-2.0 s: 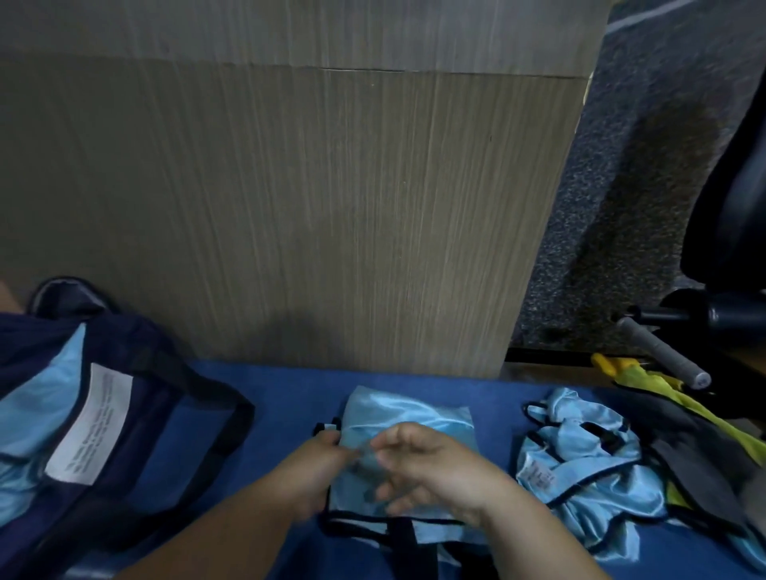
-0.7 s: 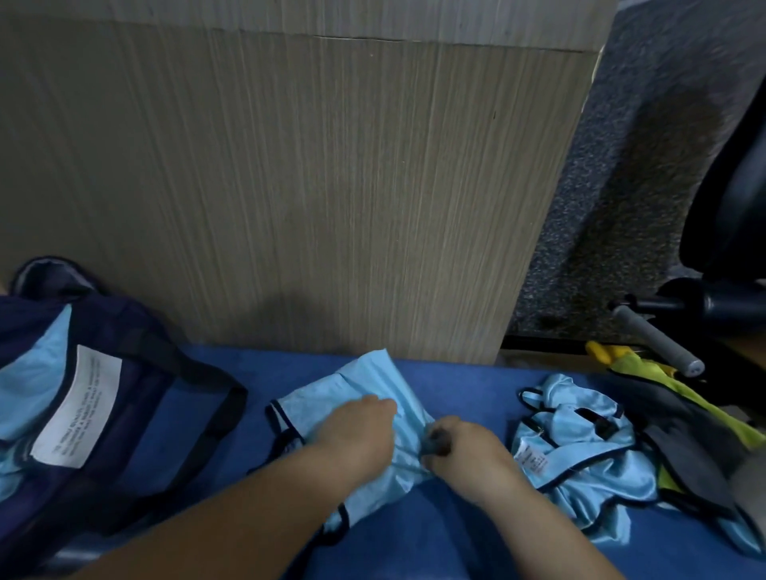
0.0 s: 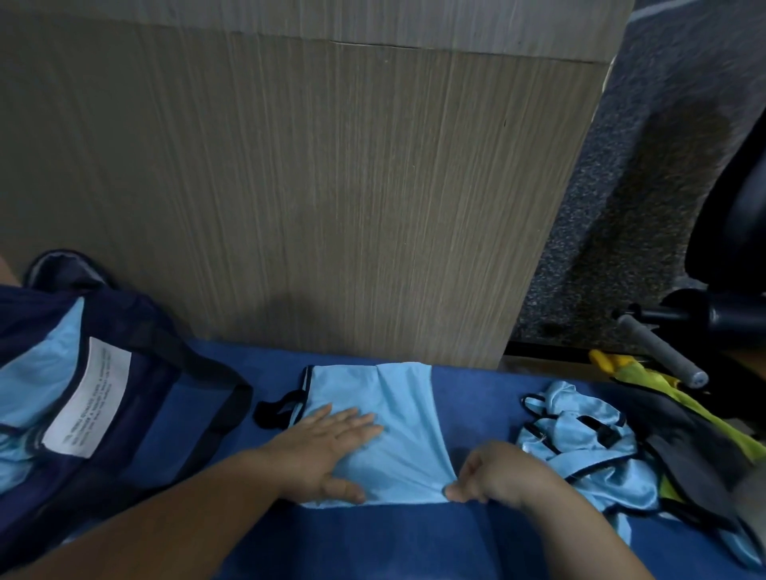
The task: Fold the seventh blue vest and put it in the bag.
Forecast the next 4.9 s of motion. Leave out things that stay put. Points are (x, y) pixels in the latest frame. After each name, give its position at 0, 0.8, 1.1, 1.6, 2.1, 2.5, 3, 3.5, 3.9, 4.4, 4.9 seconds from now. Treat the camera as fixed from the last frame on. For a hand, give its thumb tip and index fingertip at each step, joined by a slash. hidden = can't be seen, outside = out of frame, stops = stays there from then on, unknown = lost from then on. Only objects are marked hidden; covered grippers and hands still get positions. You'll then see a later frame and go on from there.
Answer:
light blue vest with black trim: (377, 435) (372, 447) (364, 440) (370, 420) (371, 415) (370, 421) (372, 415) (367, 426) (372, 448) stops
left hand: (371, 498)/(387, 424) (299, 456)/(324, 478) (285, 468)/(333, 468) (311, 467)/(332, 450) (311, 432)/(320, 436) (308, 483)/(336, 448) (332, 461)/(336, 441) (300, 409)/(320, 415) (310, 423)/(297, 432) (308, 424)/(294, 427) (332, 443)/(336, 438)
right hand: (443, 496)/(466, 496) (465, 440)/(452, 417) (463, 481)/(421, 461) (435, 458)/(425, 449) (455, 438)/(439, 430) (456, 435)/(423, 426) (438, 482)/(422, 435) (436, 451)/(432, 446) (433, 454)/(441, 447) (390, 505)/(391, 470) (427, 494)/(396, 464)

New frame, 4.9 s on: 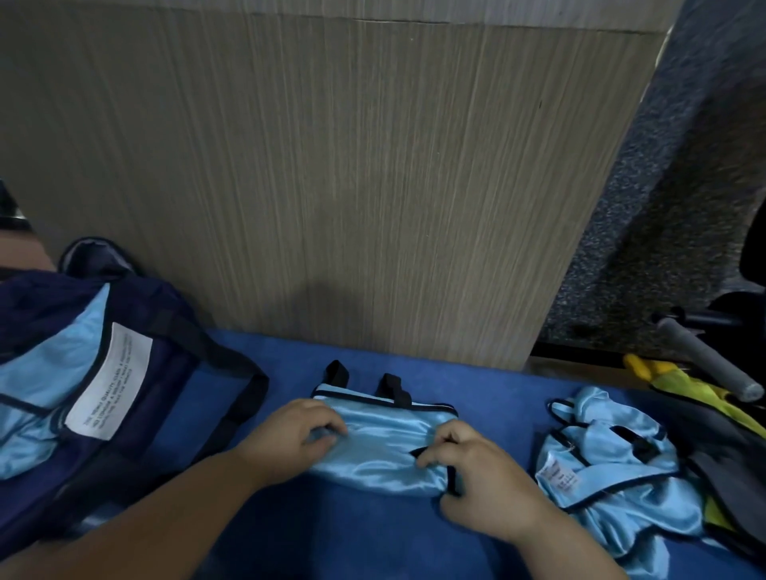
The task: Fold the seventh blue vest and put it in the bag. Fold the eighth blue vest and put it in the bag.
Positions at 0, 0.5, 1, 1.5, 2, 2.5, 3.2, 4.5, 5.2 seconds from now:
light blue vest with black trim: (383, 445) (396, 438) (408, 458) (411, 449) (422, 468) (408, 456) (210, 392) (31, 349) (42, 357)
left hand: (346, 439)/(349, 434) (327, 418)/(334, 404) (358, 435)/(358, 409) (357, 413)/(335, 414) (372, 398)/(352, 400) (420, 439)/(409, 410) (187, 407)/(205, 365) (102, 349)/(120, 335) (413, 451)/(409, 430)
right hand: (442, 500)/(411, 466) (458, 430)/(456, 443) (477, 428)/(474, 430) (478, 449)/(466, 439) (426, 480)/(434, 423) (408, 451)/(408, 442) (266, 364)/(285, 351) (114, 313)/(118, 345) (450, 441)/(452, 416)

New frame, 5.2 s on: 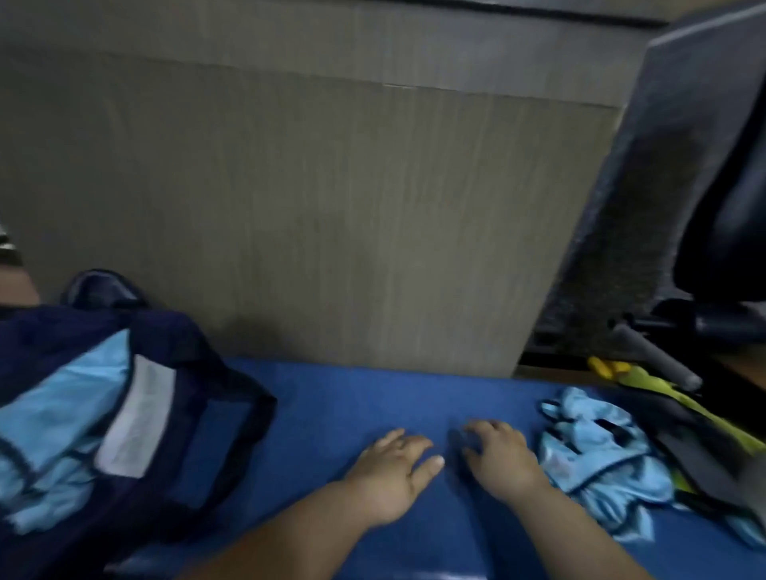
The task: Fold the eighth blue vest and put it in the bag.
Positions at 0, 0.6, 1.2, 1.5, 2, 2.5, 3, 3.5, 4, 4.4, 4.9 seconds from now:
light blue vest with black trim: (598, 464) (582, 453) (470, 468) (448, 467) (472, 470) (484, 470) (469, 461) (463, 464) (463, 461) (459, 461) (472, 454)
left hand: (442, 456)/(429, 439) (494, 466)/(482, 445) (403, 427)/(404, 411) (360, 411)/(327, 389) (382, 441)/(379, 434) (402, 447)/(382, 448) (395, 445)/(389, 429) (395, 442)/(379, 449) (384, 407)/(376, 406) (361, 408)/(361, 410) (349, 392)/(354, 384)
right hand: (466, 445)/(463, 423) (552, 451)/(552, 447) (484, 460)/(488, 425) (487, 452)/(492, 449) (529, 452)/(523, 426) (575, 395)/(568, 384) (573, 385)/(568, 389) (524, 417)/(539, 391) (462, 495)/(453, 469) (476, 482)/(466, 472) (562, 392)/(553, 386)

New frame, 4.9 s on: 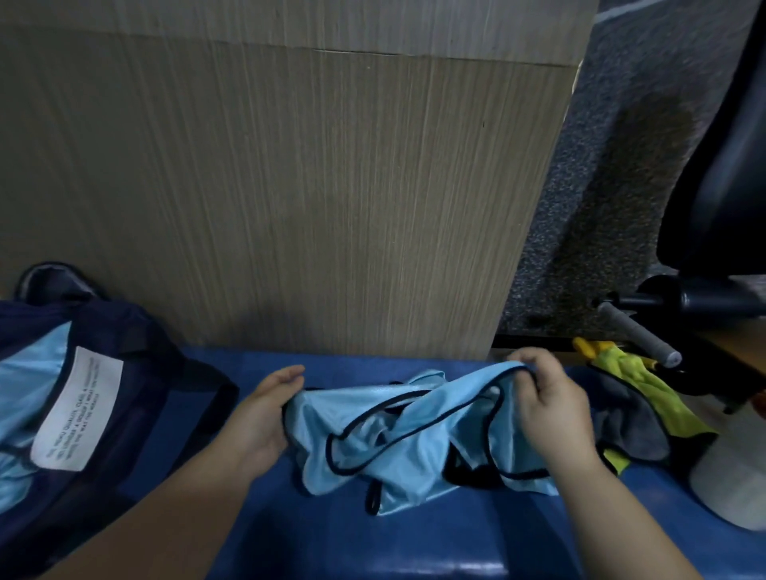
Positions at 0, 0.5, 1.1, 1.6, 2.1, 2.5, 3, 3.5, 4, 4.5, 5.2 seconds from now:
light blue vest with black trim: (419, 437) (425, 440) (443, 461) (436, 453) (431, 454) (419, 457) (419, 428) (384, 374) (298, 229) (271, 251) (191, 200)
left hand: (303, 378)/(309, 370) (334, 378)/(335, 370) (437, 425)/(419, 442) (421, 413)/(400, 430) (407, 379)/(412, 404) (406, 380)/(418, 395) (347, 363)/(381, 325) (236, 151)/(237, 142) outside outside unknown
right hand: (518, 370)/(507, 364) (486, 406)/(522, 422) (448, 420)/(447, 428) (461, 384)/(465, 397) (455, 377)/(474, 384) (421, 411)/(433, 411) (473, 357)/(467, 344) (501, 124)/(514, 100) outside outside unknown

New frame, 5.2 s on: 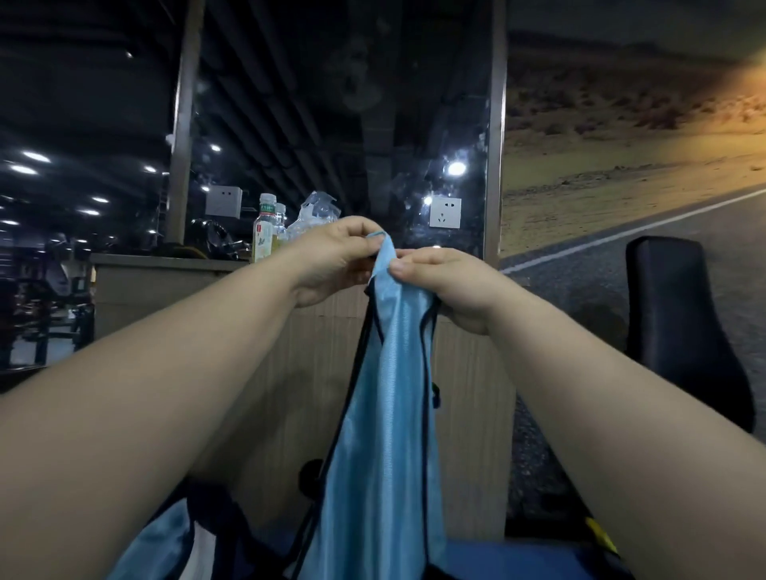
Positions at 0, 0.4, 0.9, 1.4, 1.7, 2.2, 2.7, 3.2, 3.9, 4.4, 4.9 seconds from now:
light blue vest with black trim: (385, 442) (382, 457) (384, 446) (374, 468) (364, 474) (382, 452) (387, 479) (393, 448) (406, 465) (400, 464) (397, 489)
left hand: (386, 242)/(386, 244) (415, 298)/(398, 282) (342, 257)/(346, 262) (268, 282)/(273, 284) (276, 276)/(283, 281) (266, 256)/(269, 267) (329, 282)/(328, 289) (397, 265)/(407, 293) (416, 373)/(414, 343) (381, 426)/(389, 421) (401, 405)/(409, 402)
right hand: (383, 271)/(384, 284) (389, 242)/(391, 259) (466, 273)/(448, 264) (507, 311)/(505, 314) (485, 319)/(480, 318) (513, 310)/(526, 298) (467, 291)/(449, 278) (407, 304)/(386, 268) (398, 288)/(412, 293) (505, 264)/(510, 272) (385, 425)/(379, 371)

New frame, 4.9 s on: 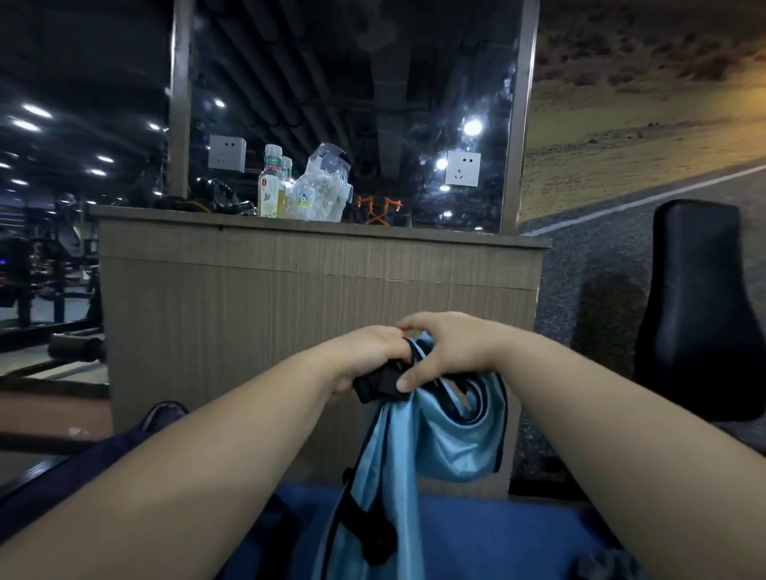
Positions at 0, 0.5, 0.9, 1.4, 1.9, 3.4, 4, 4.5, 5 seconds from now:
light blue vest with black trim: (407, 448) (432, 445) (420, 445) (411, 459) (402, 458) (396, 536) outside outside outside
left hand: (413, 365)/(421, 363) (430, 389)/(424, 359) (398, 367)/(403, 359) (425, 388)/(412, 363) (405, 398)/(393, 374) (284, 474)/(287, 477) (420, 576)/(419, 575) outside/(451, 557) outside/(457, 561)
right hand: (396, 384)/(390, 329) (414, 335)/(430, 339) (409, 318)/(434, 317) (396, 331)/(421, 338) (389, 335)/(418, 341) (492, 491)/(508, 497) (534, 577)/outside (543, 497)/(539, 495) (564, 546)/(583, 536)

